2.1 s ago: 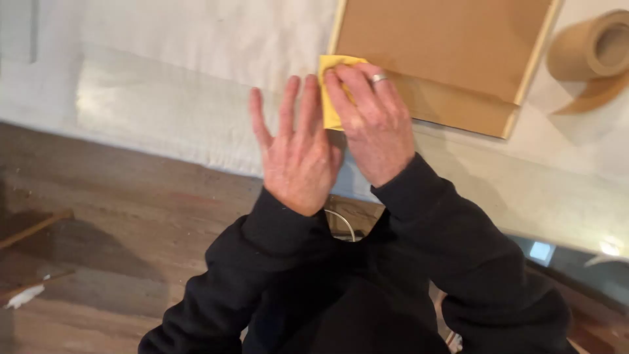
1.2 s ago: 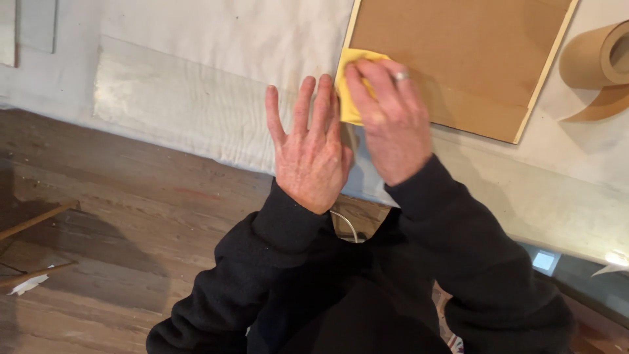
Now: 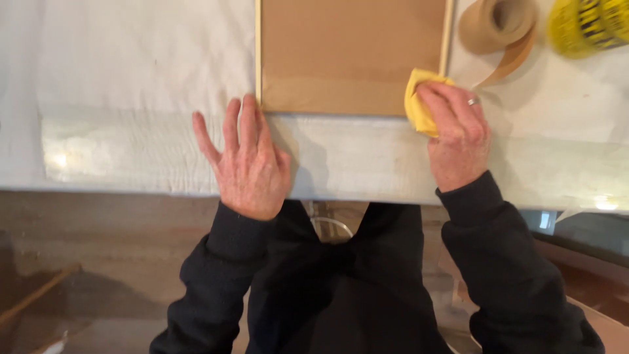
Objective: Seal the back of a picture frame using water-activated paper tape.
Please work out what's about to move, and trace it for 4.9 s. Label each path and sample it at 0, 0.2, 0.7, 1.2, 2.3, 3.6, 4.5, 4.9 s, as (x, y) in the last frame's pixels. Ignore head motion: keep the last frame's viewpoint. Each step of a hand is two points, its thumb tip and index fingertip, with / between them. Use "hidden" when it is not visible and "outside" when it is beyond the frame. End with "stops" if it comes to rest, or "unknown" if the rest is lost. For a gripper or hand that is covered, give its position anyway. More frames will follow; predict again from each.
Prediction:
yellow cloth: (423, 100) (474, 91) (439, 137) (457, 141) (303, 132) (573, 110) stops
picture frame with brown backing: (354, 41) (354, 41) (354, 41) (354, 41) (354, 41) (330, 25) outside (350, 32)
left hand: (273, 152)/(254, 107) (272, 150)/(255, 104) (276, 152)/(255, 108) (275, 149)/(256, 107) (271, 158)/(250, 117) (355, 132)/(343, 102) (269, 22)/outside (331, 24)/outside
right hand: (440, 116)/(424, 87) (481, 102)/(471, 69) (447, 145)/(431, 121) (475, 149)/(452, 121) (304, 150)/(276, 131) outside (393, 39)/outside (416, 111)/(437, 53)

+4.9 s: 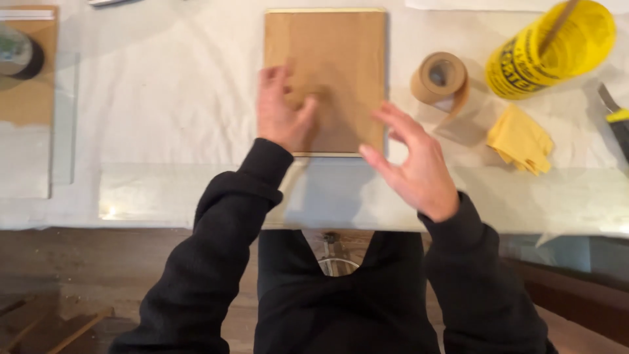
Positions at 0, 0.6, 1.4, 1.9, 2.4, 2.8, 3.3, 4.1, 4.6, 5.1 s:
roll of brown paper tape: (439, 78) (441, 77) (378, 187) (348, 172) (342, 163) (349, 163) (342, 162) stops
left hand: (311, 98)/(291, 59) (428, 89)/(460, 41) (354, 184)/(367, 172) (279, 170)/(291, 172) (268, 170)/(259, 151) (275, 183)/(270, 173) (274, 181)/(270, 172) (269, 187)/(267, 173) (271, 182)/(269, 174) (264, 186)/(269, 170)
right hand: (364, 151)/(375, 112) (456, 246)/(452, 223) (366, 204)/(381, 168) (337, 198)/(344, 157) (338, 185)/(343, 149) (341, 183)/(347, 149) (335, 184)/(333, 145) stops

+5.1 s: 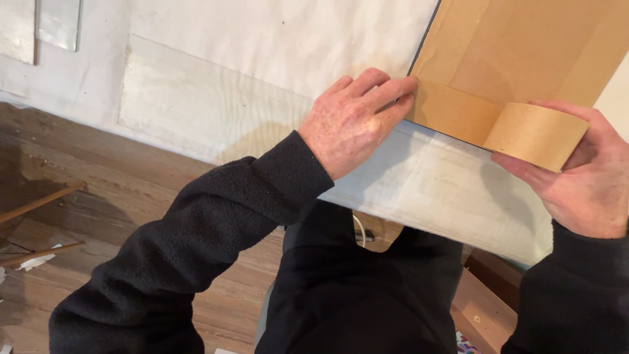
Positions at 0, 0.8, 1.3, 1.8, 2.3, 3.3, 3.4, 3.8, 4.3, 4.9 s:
roll of brown paper tape: (537, 135) (538, 136) (545, 139) (625, 173) (625, 175) (613, 165) (610, 163) (602, 160) (599, 161) outside
left hand: (381, 116)/(402, 96) (383, 113)/(401, 96) (387, 112)/(406, 94) (405, 105)/(415, 91) (410, 105)/(421, 91) (403, 101)/(407, 90) (398, 101)/(408, 90) (399, 102)/(408, 93) (397, 109)/(411, 97) (536, 168)/(590, 127)
right hand: (501, 158)/(532, 106) (501, 156)/(536, 106) (507, 159)/(544, 110) (582, 188)/(621, 148) (587, 196)/outside (581, 188)/outside (579, 185)/outside (573, 184)/outside (570, 184)/outside (613, 193)/outside

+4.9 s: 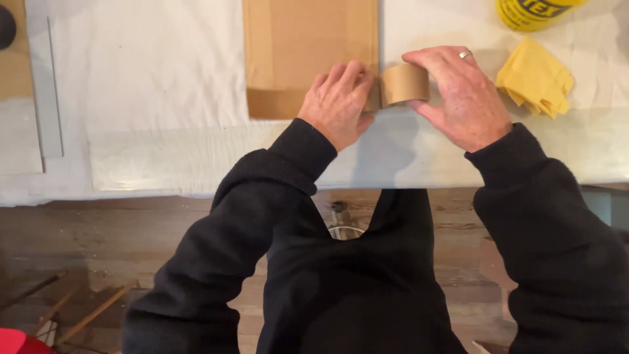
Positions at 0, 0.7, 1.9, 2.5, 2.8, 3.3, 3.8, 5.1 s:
roll of brown paper tape: (405, 84) (445, 75) (438, 74) stops
left hand: (367, 119)/(369, 79) (383, 117)/(377, 79) (431, 182)/(433, 170) (429, 144)/(424, 127) (434, 134)/(429, 126) (430, 137)/(419, 113) (426, 136)/(418, 119) (437, 131)/(431, 125)
right hand: (411, 108)/(409, 58) (460, 87)/(461, 50) (443, 184)/(451, 152) (445, 143)/(446, 131) (451, 136)/(448, 126) (449, 129)/(448, 118) (445, 128)/(447, 114) (466, 140)/(468, 130)

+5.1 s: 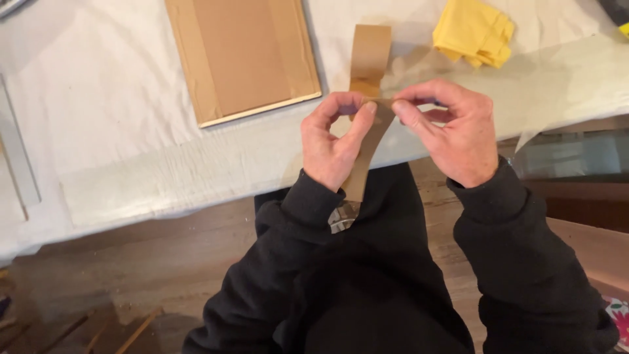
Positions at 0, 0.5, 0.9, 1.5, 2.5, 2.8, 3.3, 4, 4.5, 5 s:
black and yellow utility knife: (617, 14) (617, 14) (617, 14) (617, 14) (617, 14) (617, 14) outside (462, 100) (421, 87) (424, 85)
left hand: (371, 106)/(366, 102) (357, 112)/(353, 108) (363, 117)/(361, 106) (368, 126)/(363, 124) (371, 120)/(369, 110) (375, 126)/(373, 119) (346, 123)/(342, 107) (344, 101)/(346, 93) (367, 111)/(360, 93) (365, 111)/(362, 92)
right hand: (399, 108)/(399, 98) (388, 114)/(387, 106) (398, 115)/(399, 108) (423, 107)/(423, 106) (386, 115)/(388, 103) (415, 118)/(416, 115) (576, 14)/outside (474, 115)/(468, 89) (432, 106)/(417, 79) (437, 102)/(423, 72)

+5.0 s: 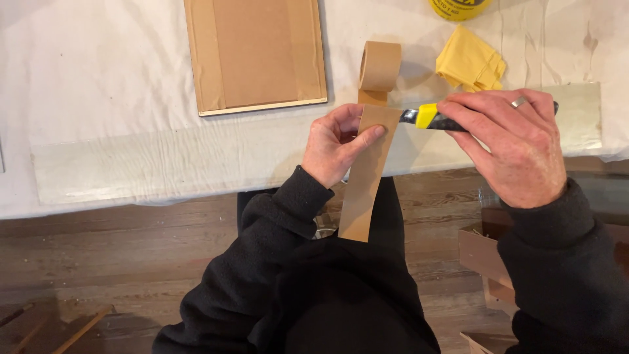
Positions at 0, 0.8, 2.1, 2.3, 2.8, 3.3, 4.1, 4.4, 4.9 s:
roll of brown paper tape: (380, 66) (380, 66) (380, 66) (380, 66) (380, 66) (380, 66) (380, 66) (380, 66) (392, 72)
black and yellow utility knife: (454, 116) (450, 117) (445, 114) (446, 115) (452, 113) (454, 112) (573, 56) (582, 60) (582, 60)
strip of brown paper tape: hidden hidden hidden hidden hidden (355, 177) (367, 89) (351, 148) (353, 147)
left hand: (379, 130)/(377, 112) (374, 132)/(370, 109) (380, 141)/(382, 116) (381, 139)/(384, 114) (384, 139)/(387, 114) (385, 142)/(386, 116) (359, 37)/outside (337, 83)/(346, 64) (368, 113)/(375, 97)
right hand: (452, 132)/(446, 103) (450, 133)/(444, 109) (450, 127)/(435, 108) (453, 126)/(437, 108) (456, 125)/(444, 107) (459, 124)/(446, 106) (563, 78)/(584, 49) (434, 105)/(428, 80) (413, 79)/(396, 49)

